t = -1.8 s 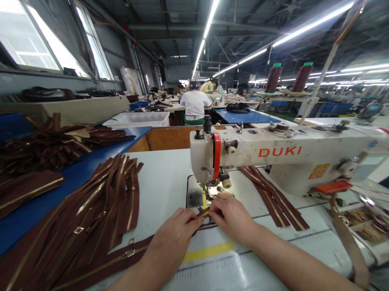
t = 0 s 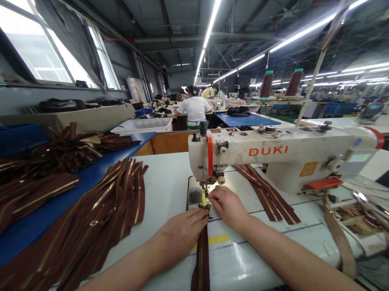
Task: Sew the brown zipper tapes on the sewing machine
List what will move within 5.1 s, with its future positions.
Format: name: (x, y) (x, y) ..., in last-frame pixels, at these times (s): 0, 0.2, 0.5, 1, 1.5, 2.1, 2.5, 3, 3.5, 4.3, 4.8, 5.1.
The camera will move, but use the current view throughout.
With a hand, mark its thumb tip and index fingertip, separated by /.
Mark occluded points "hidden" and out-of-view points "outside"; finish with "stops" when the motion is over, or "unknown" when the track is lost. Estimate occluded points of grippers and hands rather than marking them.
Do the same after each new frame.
brown zipper tape with gold teeth: (202, 255) (203, 253) (205, 253) (207, 245) (208, 243) (210, 234) (211, 236) (211, 237) (210, 237) (216, 250) (218, 253) (219, 252)
left hand: (198, 228)/(211, 222) (200, 229)/(212, 222) (199, 225)/(210, 218) (201, 220)/(211, 213) (202, 218)/(211, 210) (203, 208)/(212, 201) (202, 206)/(211, 201) (202, 207)/(211, 203) (203, 206)/(211, 204) (207, 264)/(221, 250) (219, 258)/(228, 243) (220, 258)/(228, 249)
right hand: (212, 200)/(209, 205) (213, 217)/(211, 221) (212, 225)/(210, 229) (211, 221)/(210, 224) (211, 224)/(211, 223) (211, 213)/(212, 213) (211, 212)/(210, 210) (211, 209)/(211, 211) (211, 209)/(211, 210) (222, 231)/(217, 240) (222, 230)/(218, 241) (221, 231)/(219, 244)

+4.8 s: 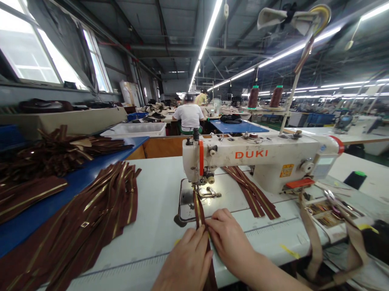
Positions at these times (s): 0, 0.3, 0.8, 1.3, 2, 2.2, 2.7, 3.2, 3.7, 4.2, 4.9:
brown zipper tape with gold teeth: (207, 247) (207, 246) (207, 249) (204, 253) (204, 252) (204, 251) (204, 250) (201, 241) (198, 230) (201, 231) (181, 237)
left hand: (207, 249)/(216, 237) (208, 249)/(215, 243) (206, 251)/(216, 245) (198, 228)/(206, 228) (198, 229)/(207, 226) (198, 229)/(207, 226) (197, 230)/(208, 226) (195, 225)/(205, 217) (196, 211)/(201, 204) (196, 212)/(201, 206) (184, 281)/(186, 244)
right hand: (211, 227)/(207, 236) (210, 228)/(208, 239) (208, 237)/(205, 237) (210, 238)/(205, 232) (213, 233)/(209, 236) (213, 232)/(208, 234) (212, 234)/(209, 236) (209, 225)/(207, 227) (206, 207)/(203, 208) (206, 204)/(204, 206) (206, 204)/(201, 208)

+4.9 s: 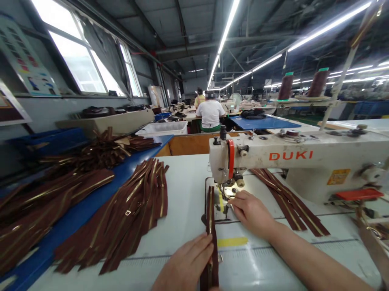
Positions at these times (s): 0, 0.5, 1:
brown zipper tape with gold teeth: (210, 238) (152, 227) hidden
left hand: (216, 286)/(217, 247) (157, 226)/(158, 231) unknown

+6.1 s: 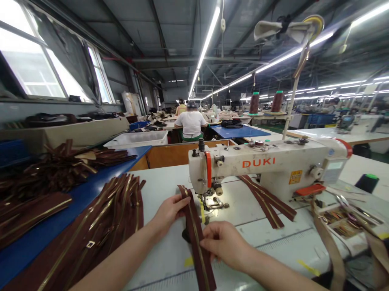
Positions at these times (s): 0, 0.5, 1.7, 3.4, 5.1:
brown zipper tape with gold teeth: (194, 230) (200, 223) (200, 226) (203, 219) (206, 217)
left hand: (193, 199)/(193, 200) (195, 195)/(194, 190) (200, 227)/(205, 219) (204, 222)/(206, 213) (206, 224)/(208, 214)
right hand: (202, 245)/(201, 247) (204, 231)/(207, 236) (208, 226)/(205, 231) unknown

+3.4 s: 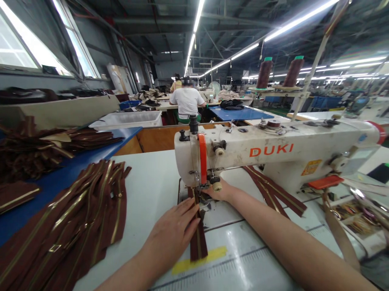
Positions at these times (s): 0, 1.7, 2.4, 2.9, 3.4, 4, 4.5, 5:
brown zipper tape with gold teeth: (196, 214) (200, 212) (200, 212) (198, 212) (199, 222) (199, 223) (199, 220) (199, 220)
left hand: (197, 218)/(199, 207) (200, 221)/(202, 208) (200, 219)/(203, 207) (200, 232)/(202, 215) (199, 272)/(212, 254) (202, 276)/(215, 263) (196, 272)/(209, 255) (201, 269)/(216, 257)

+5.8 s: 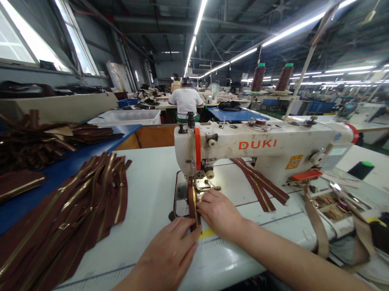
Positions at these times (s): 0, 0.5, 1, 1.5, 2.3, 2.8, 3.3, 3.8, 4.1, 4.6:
brown zipper tape with gold teeth: (193, 200) (193, 199) (193, 193) (193, 196) (193, 196) (192, 190) (191, 181) (190, 180) (190, 180) (178, 197)
left hand: (192, 242)/(206, 231) (192, 242)/(207, 230) (194, 226)/(203, 221) (193, 228)/(201, 220) (188, 235)/(197, 220) (190, 216)/(196, 206) (189, 200)/(194, 192) (188, 198)/(193, 190) (189, 196)/(194, 190) (170, 243)/(181, 230)
right hand: (198, 209)/(201, 214) (197, 211)/(200, 214) (199, 202)/(201, 205) (201, 212)/(203, 215) (203, 223)/(203, 224) (202, 210)/(202, 211) (199, 200)/(200, 201) (200, 197)/(201, 201) (201, 196)/(204, 202) (202, 198)/(203, 205)

